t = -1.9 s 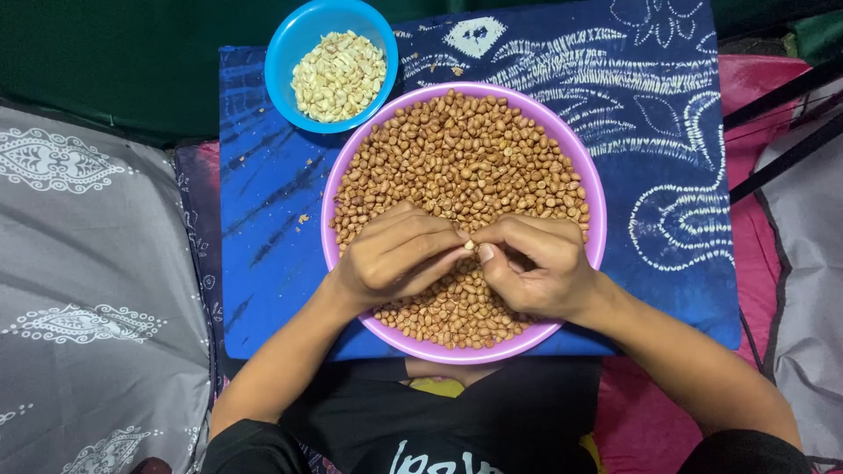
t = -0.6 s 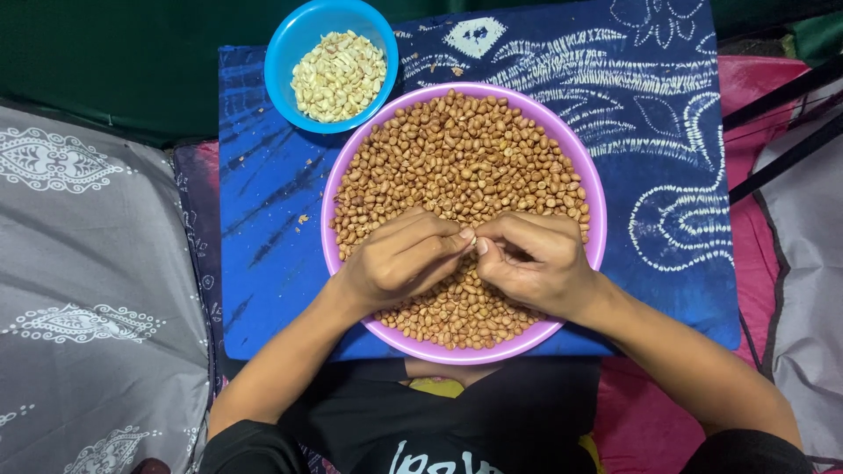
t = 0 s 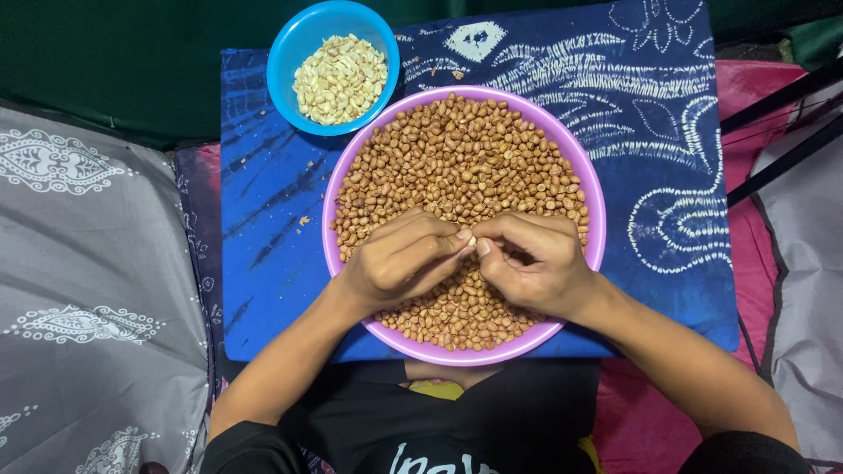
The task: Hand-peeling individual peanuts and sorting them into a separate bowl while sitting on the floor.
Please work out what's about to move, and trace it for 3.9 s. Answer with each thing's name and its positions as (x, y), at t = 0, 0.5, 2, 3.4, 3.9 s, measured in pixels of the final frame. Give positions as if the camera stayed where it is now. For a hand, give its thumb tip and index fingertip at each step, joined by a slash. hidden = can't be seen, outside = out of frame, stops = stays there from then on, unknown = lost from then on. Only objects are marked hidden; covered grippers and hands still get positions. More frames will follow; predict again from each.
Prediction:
peanut: (472, 242) (470, 242) (470, 244) (464, 236) (458, 230)
left hand: (465, 247)/(465, 250) (464, 247)/(464, 252) (465, 255)/(467, 247) (460, 241)/(462, 232) (455, 234)/(457, 225)

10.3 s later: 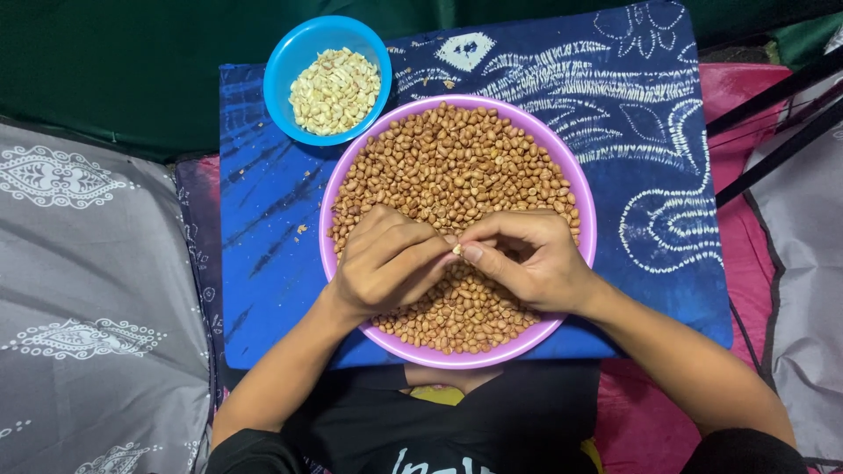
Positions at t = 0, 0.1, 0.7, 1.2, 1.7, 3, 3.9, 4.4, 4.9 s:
peanut: hidden hidden (447, 240) (455, 240) (455, 240) (454, 240) (454, 241) (458, 246) (463, 251)
right hand: (472, 250)/(455, 247) (469, 250)/(455, 246) (485, 224)/(492, 261) (468, 244)/(457, 236) (466, 249)/(456, 239) (468, 242)/(457, 231) (469, 242)/(464, 238) (471, 244)/(457, 240) (471, 244)/(457, 245)

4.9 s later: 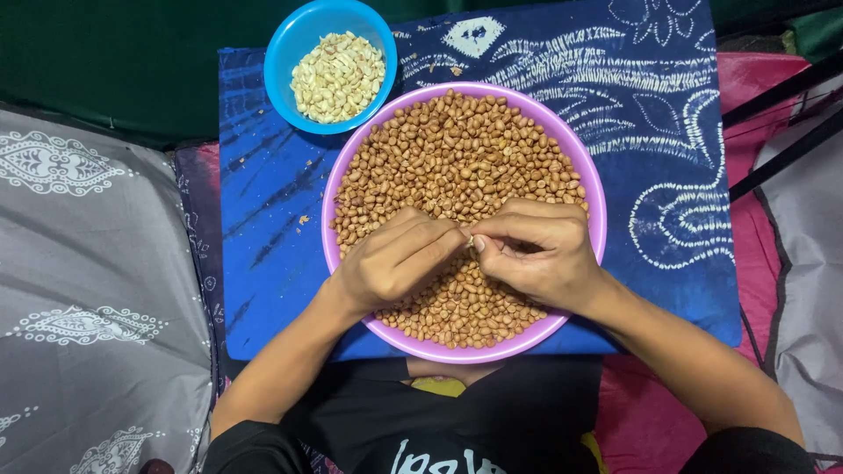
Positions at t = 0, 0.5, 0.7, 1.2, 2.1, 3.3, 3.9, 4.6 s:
left hand: (461, 238)/(471, 238) (461, 242)/(471, 239) (458, 245)/(468, 245) (453, 253)/(463, 255) (455, 240)/(463, 238) (459, 242)/(464, 240) (461, 241)/(464, 244) (464, 244)/(466, 247)

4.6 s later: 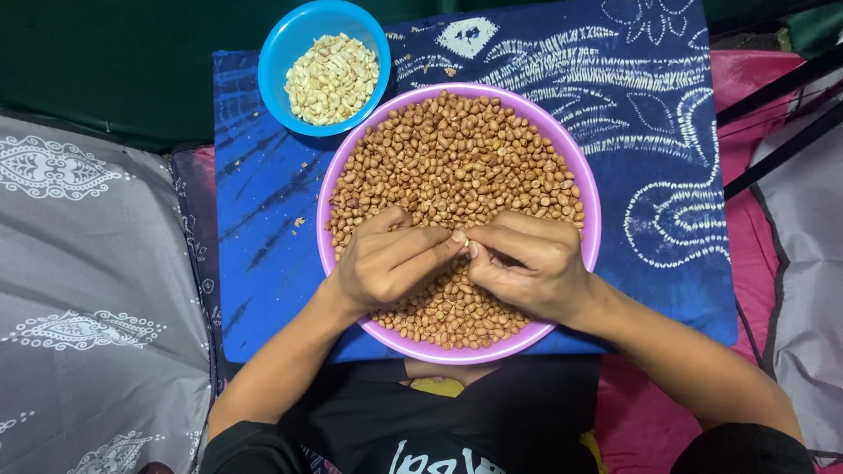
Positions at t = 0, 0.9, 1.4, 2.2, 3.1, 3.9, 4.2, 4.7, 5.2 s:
right hand: (472, 240)/(456, 239) (474, 245)/(460, 245) (474, 243)/(457, 242) (471, 241)/(457, 242) (473, 243)/(463, 244) (486, 213)/(499, 245) (473, 245)/(458, 241) stops

